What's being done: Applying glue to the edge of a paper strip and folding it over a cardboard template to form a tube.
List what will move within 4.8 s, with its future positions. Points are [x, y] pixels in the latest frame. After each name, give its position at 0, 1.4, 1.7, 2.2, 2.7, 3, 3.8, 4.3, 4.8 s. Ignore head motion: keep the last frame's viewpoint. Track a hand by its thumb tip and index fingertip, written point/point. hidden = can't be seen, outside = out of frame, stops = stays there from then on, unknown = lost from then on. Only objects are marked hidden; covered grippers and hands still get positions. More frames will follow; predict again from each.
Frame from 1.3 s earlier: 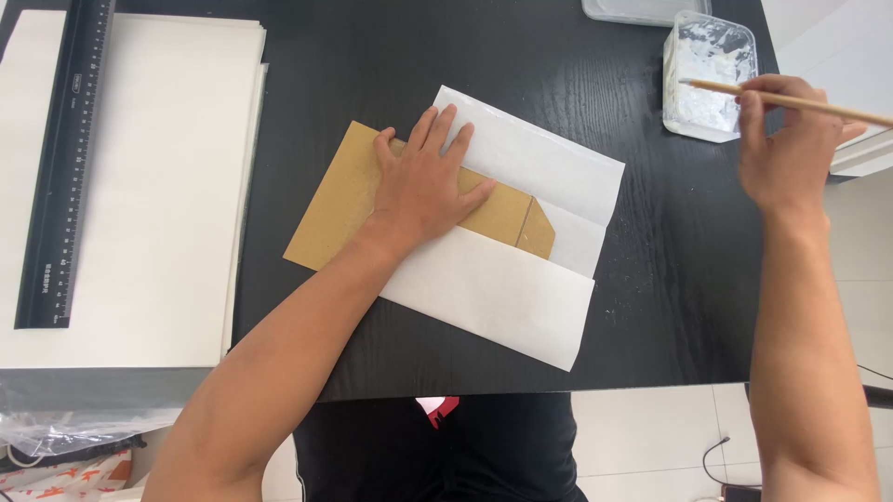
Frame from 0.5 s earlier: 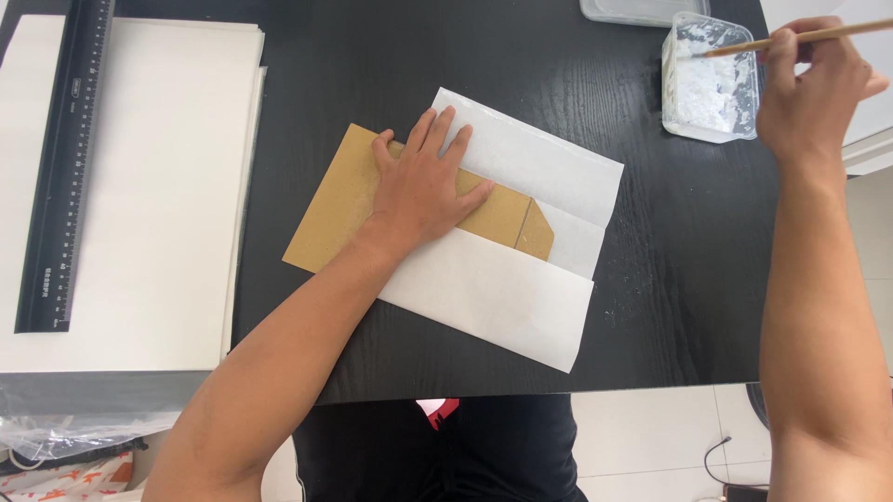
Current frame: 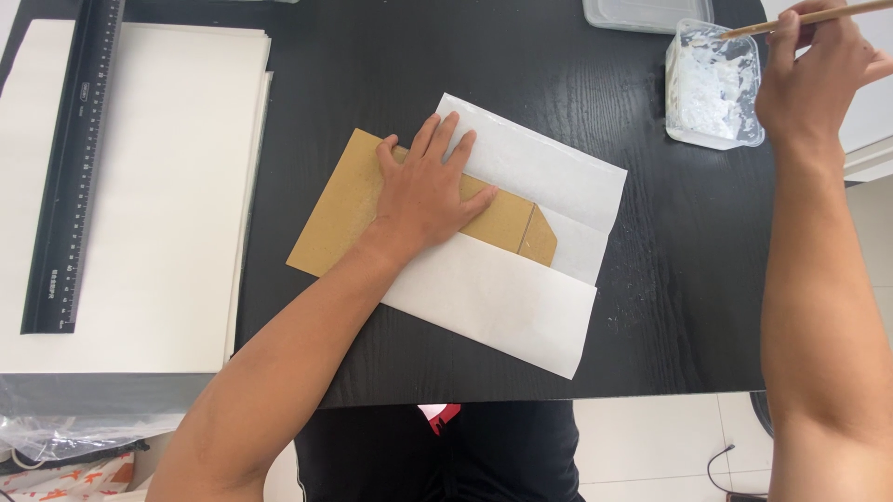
long wooden glue brush: [823, 15] [822, 20] [829, 62] [797, 171] [798, 187] [815, 184] [769, 175] [793, 165] [727, 119]
right hand: [795, 14]/[780, 26] [811, 11]/[803, 16] [870, 57]/[842, 62] [773, 157]/[764, 167] [767, 172]/[761, 181] [802, 168]/[795, 174] [722, 157]/[716, 167] [767, 154]/[761, 155] [661, 114]/[660, 119]

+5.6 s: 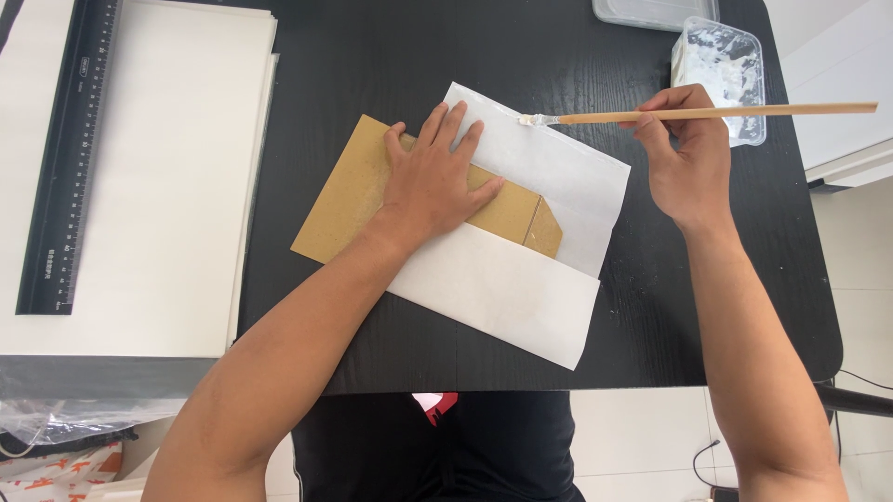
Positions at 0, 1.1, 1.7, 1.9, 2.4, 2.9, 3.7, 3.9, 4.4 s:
long wooden glue brush: [700, 113] [703, 56] [655, 45] [664, 46] [682, 63] [655, 63] [666, 77] [657, 79] [684, 79]
right hand: [643, 114]/[644, 112] [639, 52]/[632, 66] [607, 42]/[604, 57] [619, 42]/[616, 58] [622, 58]/[620, 72] [606, 55]/[603, 65] [611, 75]/[606, 85] [603, 79]/[597, 86] [633, 75]/[627, 80]

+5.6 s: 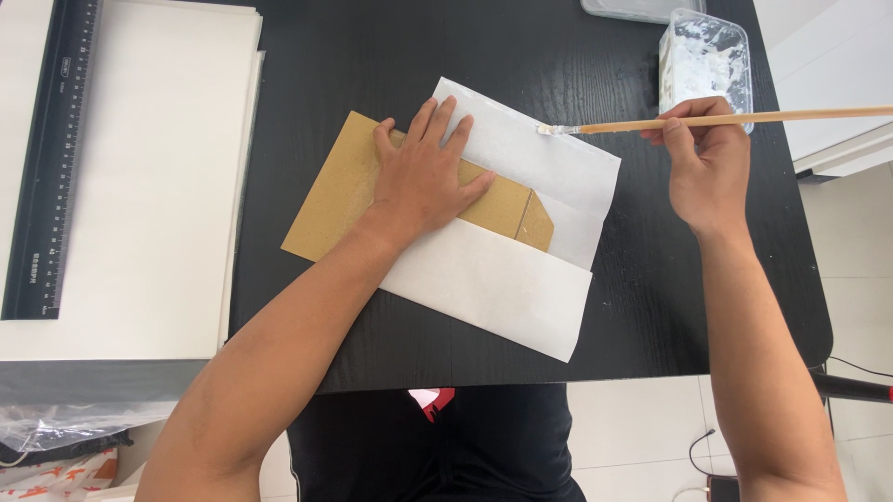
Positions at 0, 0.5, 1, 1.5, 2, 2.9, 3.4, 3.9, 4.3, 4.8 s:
long wooden glue brush: [726, 120] [743, 120] [756, 122] [760, 120] [749, 122] [776, 131] [758, 136] [783, 133] [825, 123] [791, 148]
right hand: [672, 117]/[665, 123] [707, 115]/[703, 124] [722, 118]/[718, 120] [728, 117]/[717, 119] [704, 121]/[699, 123] [756, 125]/[745, 127] [722, 131]/[717, 129] [763, 130]/[756, 127] [822, 111]/[817, 119] [778, 141]/[771, 144]

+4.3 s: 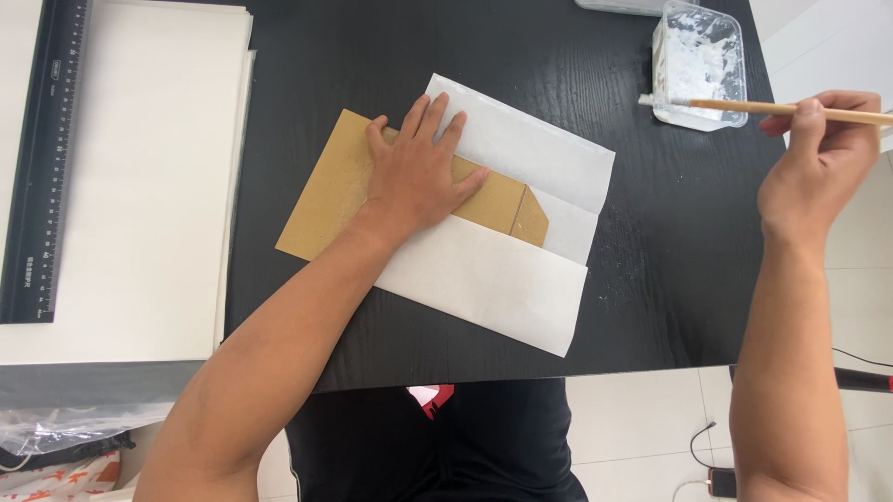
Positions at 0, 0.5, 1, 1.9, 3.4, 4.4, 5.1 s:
long wooden glue brush: [816, 113] [784, 139] [785, 149] [796, 146] [784, 148] [814, 151] [838, 107]
right hand: [813, 101]/[809, 109] [770, 132]/[764, 135] [761, 142]/[757, 142] [780, 140]/[779, 134] [756, 136]/[755, 143] [793, 142]/[795, 140] [850, 96]/[839, 105]

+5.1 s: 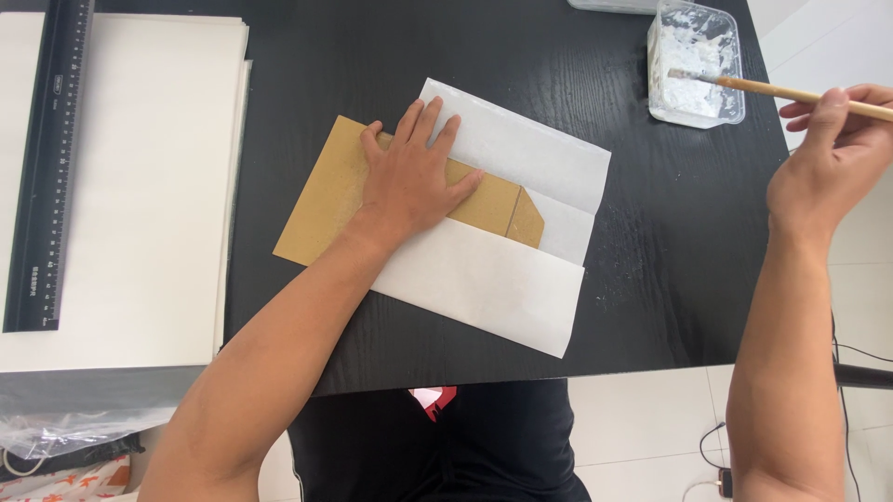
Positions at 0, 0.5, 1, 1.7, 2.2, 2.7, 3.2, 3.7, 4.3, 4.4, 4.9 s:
long wooden glue brush: [834, 103] [690, 33] [621, 6] [587, 48] [591, 51] [583, 52] [591, 50] [611, 41] [580, 55] [588, 54] [609, 44]
right hand: [845, 92]/[835, 101] [666, 19]/[653, 25] [574, 8]/[563, 17] [537, 50]/[528, 49] [535, 57]/[533, 58] [530, 52]/[532, 58] [536, 54]/[538, 60] [556, 46]/[553, 48] [527, 55]/[526, 61] [537, 59]/[535, 65] [551, 51]/[550, 60]

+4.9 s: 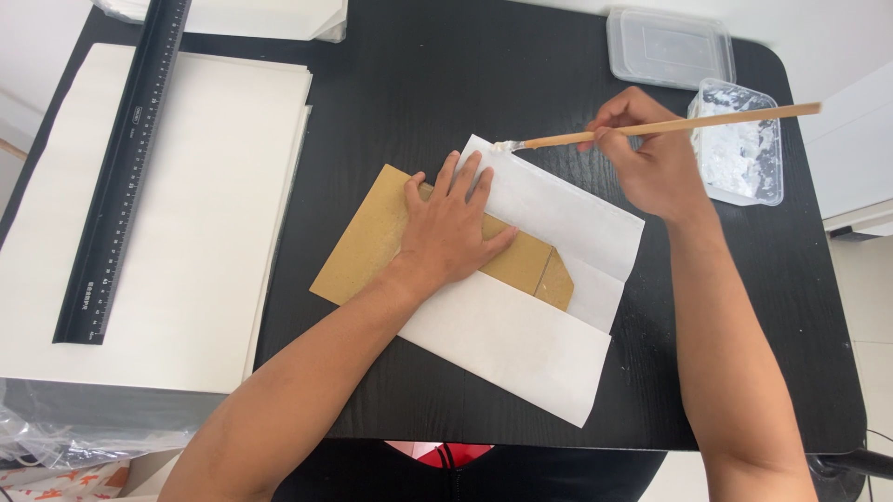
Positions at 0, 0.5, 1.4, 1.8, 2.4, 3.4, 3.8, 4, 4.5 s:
long wooden glue brush: [659, 127] [683, 120] [850, 98] [847, 100] [842, 99] [639, 112] [639, 116] [641, 115] [650, 114]
right hand: [600, 126]/[598, 135] [615, 117]/[617, 118] [850, 77]/[838, 100] [825, 75]/[813, 102] [812, 74]/[803, 103] [588, 106]/[586, 118] [584, 108]/[583, 122] [585, 109]/[584, 122] [592, 111]/[592, 122]

